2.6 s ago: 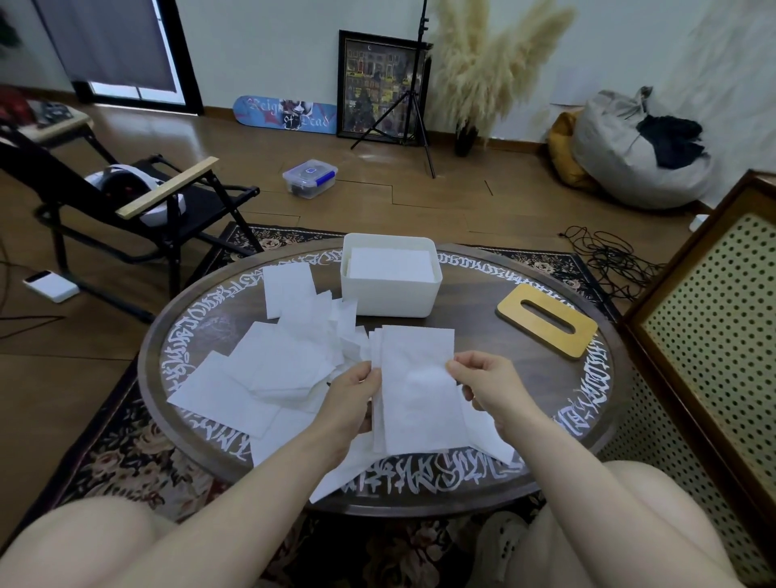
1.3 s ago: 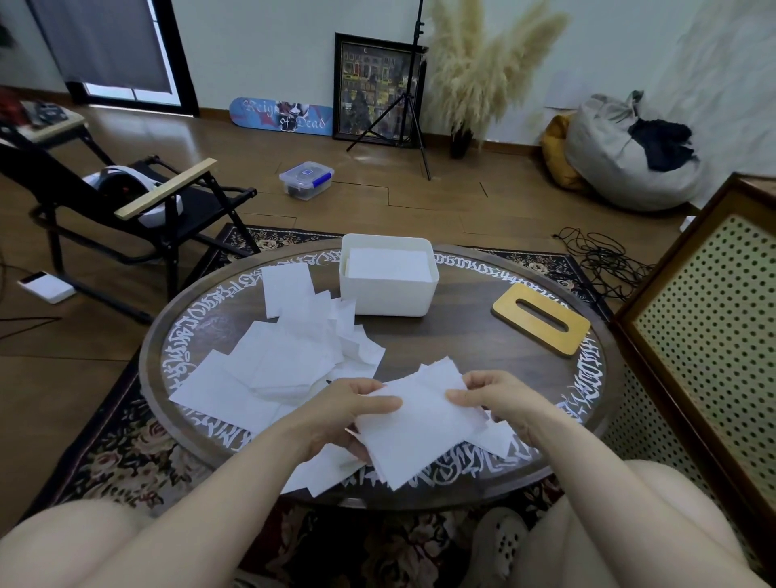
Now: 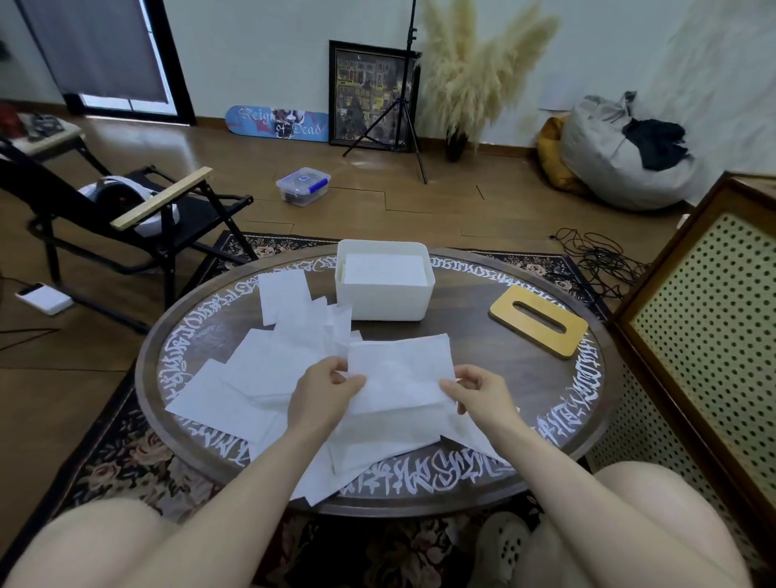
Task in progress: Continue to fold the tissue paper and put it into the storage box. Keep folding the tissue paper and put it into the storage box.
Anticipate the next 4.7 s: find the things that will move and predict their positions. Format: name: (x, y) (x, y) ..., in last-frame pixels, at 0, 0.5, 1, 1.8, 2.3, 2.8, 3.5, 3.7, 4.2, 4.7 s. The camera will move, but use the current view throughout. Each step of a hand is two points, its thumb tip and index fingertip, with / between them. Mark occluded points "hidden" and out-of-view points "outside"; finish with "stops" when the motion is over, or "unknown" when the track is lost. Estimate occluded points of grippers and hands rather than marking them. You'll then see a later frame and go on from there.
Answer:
stack of white tissues: (400, 373) (385, 288) (389, 255) (390, 268) (389, 275) (390, 269) (383, 269) stops
white tissue sheet: (386, 439) (386, 439) (386, 439) (386, 439) (386, 439) (386, 439) (386, 439) (386, 439) (381, 425) (392, 423)
left hand: (362, 374)/(356, 375) (338, 288)/(337, 281) (346, 247)/(348, 240) (366, 258)/(367, 245) (370, 283)/(374, 266) (367, 269)/(372, 258) (360, 358)/(362, 347) (363, 388)/(365, 376) (349, 416)/(350, 404) (345, 418)/(345, 403)
right hand: (443, 379)/(440, 382) (429, 303)/(423, 300) (426, 266)/(422, 264) (414, 262)/(413, 246) (411, 284)/(402, 270) (414, 269)/(407, 263) (429, 369)/(419, 357) (431, 404)/(421, 388) (386, 419)/(381, 375) (401, 390)/(408, 393)

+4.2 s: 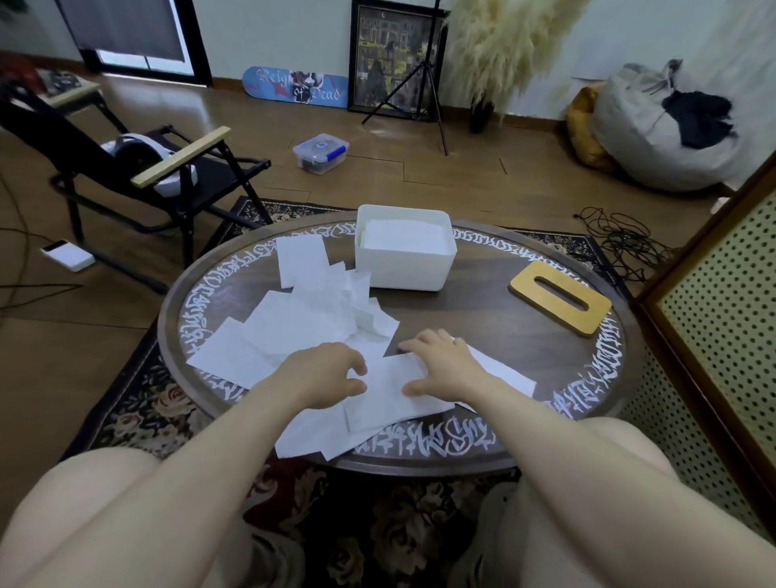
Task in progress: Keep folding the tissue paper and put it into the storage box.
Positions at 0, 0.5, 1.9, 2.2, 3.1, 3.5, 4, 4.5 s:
white tissue sheet: (395, 392) (406, 390) (425, 369) (428, 344) (368, 351) (360, 357) (374, 354) (391, 353)
white tissue sheet: hidden hidden (429, 402) (429, 402) (429, 402) (426, 388) (450, 340) (431, 342)
left hand: (366, 378)/(366, 368) (362, 380)/(361, 367) (384, 355)/(378, 343) (406, 334)/(392, 334) (349, 340)/(356, 333) (342, 344)/(349, 338) (352, 340)/(360, 333) (378, 328)/(392, 328)
right hand: (401, 385)/(398, 342) (418, 358)/(425, 360) (449, 359)/(453, 366) (447, 349)/(450, 348) (431, 381)/(436, 351) (429, 365)/(439, 369) (472, 333)/(466, 339) (453, 335)/(446, 340)

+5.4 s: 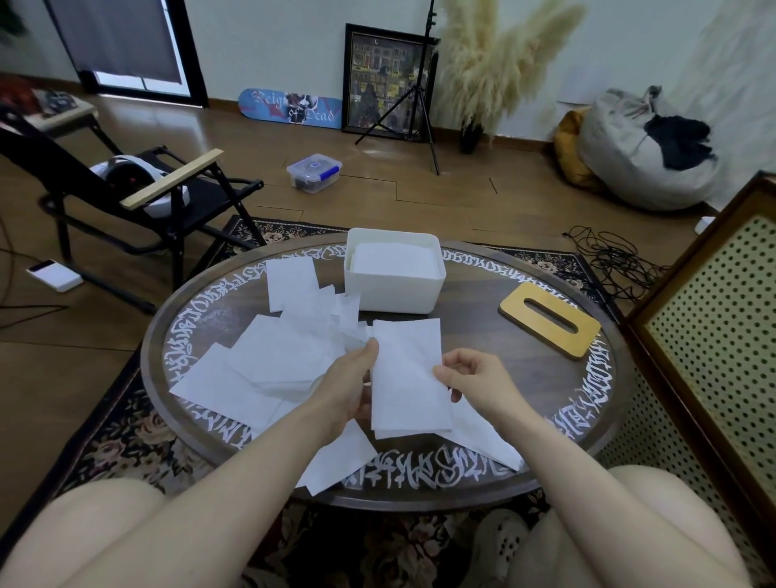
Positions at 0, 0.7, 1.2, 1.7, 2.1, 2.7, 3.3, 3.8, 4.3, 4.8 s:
white tissue sheet: (406, 379) (406, 387) (375, 378) (368, 384) (371, 385) (372, 386) (383, 382) (413, 387) (410, 389) (415, 437)
white tissue sheet: (410, 375) (406, 387) (377, 379) (372, 386) (375, 386) (375, 387) (386, 384) hidden hidden hidden
white tissue sheet: (479, 434) (479, 434) (479, 434) (472, 418) (472, 422) (479, 420) (482, 382) (428, 382) (421, 389) (420, 444)
left hand: (375, 343)/(392, 355) (394, 372)/(393, 355) (359, 368)/(362, 355) (352, 373)/(356, 362) (356, 374)/(361, 362) (357, 374)/(361, 362) (361, 365)/(369, 358) (388, 359)/(404, 367) (398, 369)/(400, 357) (410, 413)/(410, 413)
right hand: (434, 364)/(435, 371) (422, 380)/(423, 379) (465, 386)/(468, 374) (475, 402)/(486, 379) (464, 406)/(480, 386) (484, 382)/(483, 388) (495, 353)/(492, 361) (446, 358)/(441, 365) (442, 360)/(440, 363) (439, 400)/(444, 401)

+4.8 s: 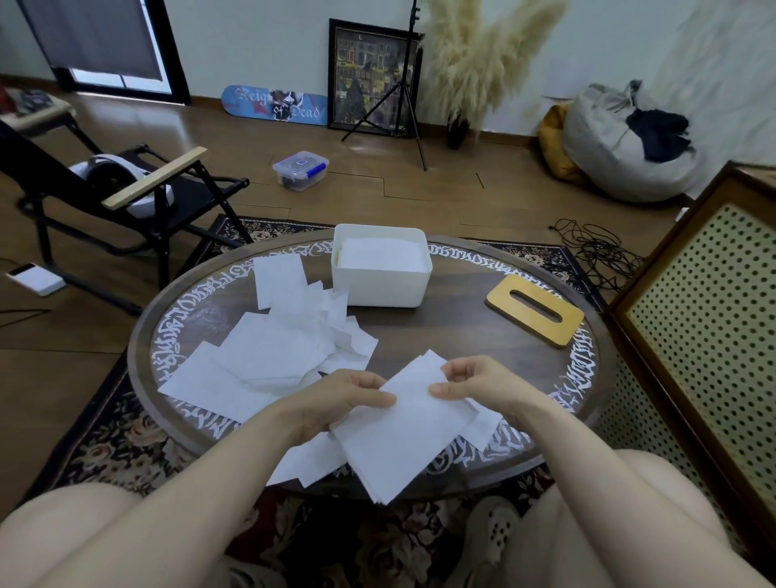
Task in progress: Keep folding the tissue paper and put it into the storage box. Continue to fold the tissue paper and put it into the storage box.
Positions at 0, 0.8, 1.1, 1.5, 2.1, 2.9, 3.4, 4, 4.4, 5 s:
white tissue sheet: (404, 427) (413, 389) (409, 370) (397, 332) (387, 241) (385, 252) (383, 263) (383, 254) stops
white tissue sheet: (404, 427) (413, 389) (409, 370) (397, 332) (387, 241) (385, 251) (383, 263) (383, 254) stops
white tissue sheet: (480, 424) (480, 424) (480, 424) (480, 424) (480, 424) (480, 424) (480, 424) (480, 424) (480, 424) (445, 414)
left hand: (398, 403)/(399, 404) (368, 396)/(372, 388) (366, 368)/(372, 369) (350, 329)/(350, 325) (345, 243)/(346, 246) (366, 254)/(368, 231) (367, 272)/(372, 257) (369, 261)/(371, 259) (373, 330)/(376, 325) (341, 413)/(342, 401)
right hand: (427, 390)/(432, 391) (445, 402)/(440, 384) (444, 378)/(438, 368) (439, 339)/(431, 326) (429, 250)/(423, 243) (398, 260)/(393, 240) (398, 271)/(384, 259) (403, 266)/(395, 262) (445, 366)/(445, 357) (447, 410)/(468, 401)

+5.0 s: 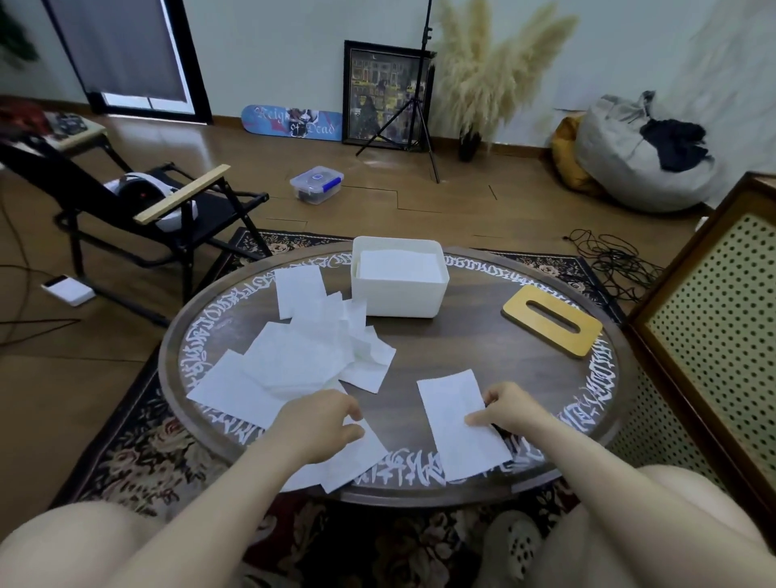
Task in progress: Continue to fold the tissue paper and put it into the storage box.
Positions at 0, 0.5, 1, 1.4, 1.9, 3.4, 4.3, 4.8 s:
white tissue sheet: (462, 424) (422, 388) (359, 399) (245, 375) (262, 376) (238, 376) (381, 400) (392, 391)
white tissue sheet: (299, 291) (299, 291) (299, 291) (299, 291) (299, 291) (310, 319) (404, 390) (400, 383)
pile of loose white tissues: (293, 363) (293, 363) (293, 363) (305, 358) (363, 384) (436, 421) stops
left hand: (362, 420)/(362, 409) (380, 388)/(375, 393) (345, 386)/(349, 384) (225, 369)/(223, 362) (244, 366)/(242, 364) (215, 364)/(218, 354) (365, 355)/(379, 361) (372, 351)/(375, 343)
right hand: (466, 420)/(486, 411) (427, 385)/(425, 381) (378, 387)/(379, 380) (281, 391)/(295, 340) (359, 409)/(343, 370) (320, 327)/(323, 328) (403, 346)/(397, 349) (413, 368)/(433, 376)

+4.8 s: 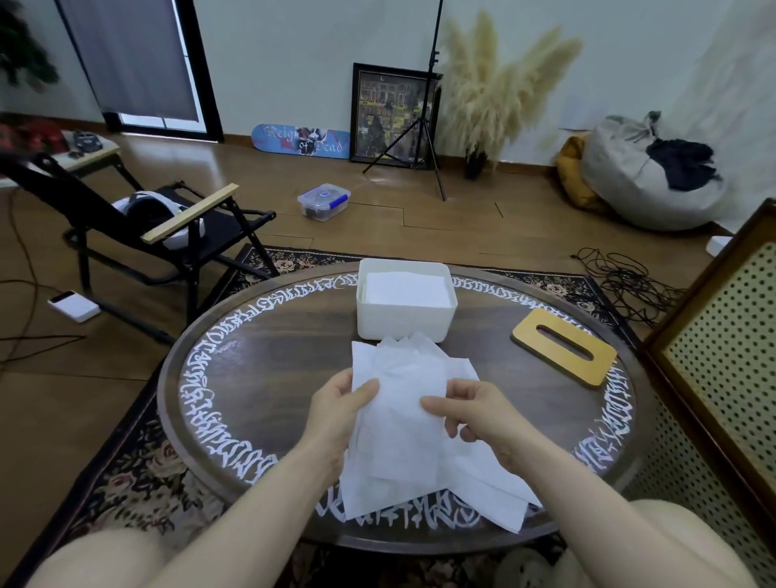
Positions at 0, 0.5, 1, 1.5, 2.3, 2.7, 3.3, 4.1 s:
white tissue sheet: (398, 422) (400, 414) (397, 401) (385, 398) (326, 400) (325, 400) (332, 401) (370, 408)
white tissue sheet: (406, 415) (407, 404) (399, 398) (386, 396) (325, 399) (324, 400) (332, 400) (370, 408)
white tissue sheet: hidden hidden hidden hidden (405, 400) (403, 402) (423, 388) (420, 379)
left hand: (378, 382)/(381, 373) (373, 388)/(392, 393) (378, 390)/(389, 379) (365, 398)/(370, 383) (307, 392)/(312, 383) (305, 394)/(311, 386) (311, 395)/(317, 386) (350, 413)/(361, 405)
right hand: (420, 401)/(441, 410) (424, 382)/(441, 391) (410, 383)/(416, 387) (430, 396)/(432, 395) (436, 424)/(440, 390) (436, 407)/(435, 395) (449, 392)/(450, 395) (439, 377)/(437, 375)

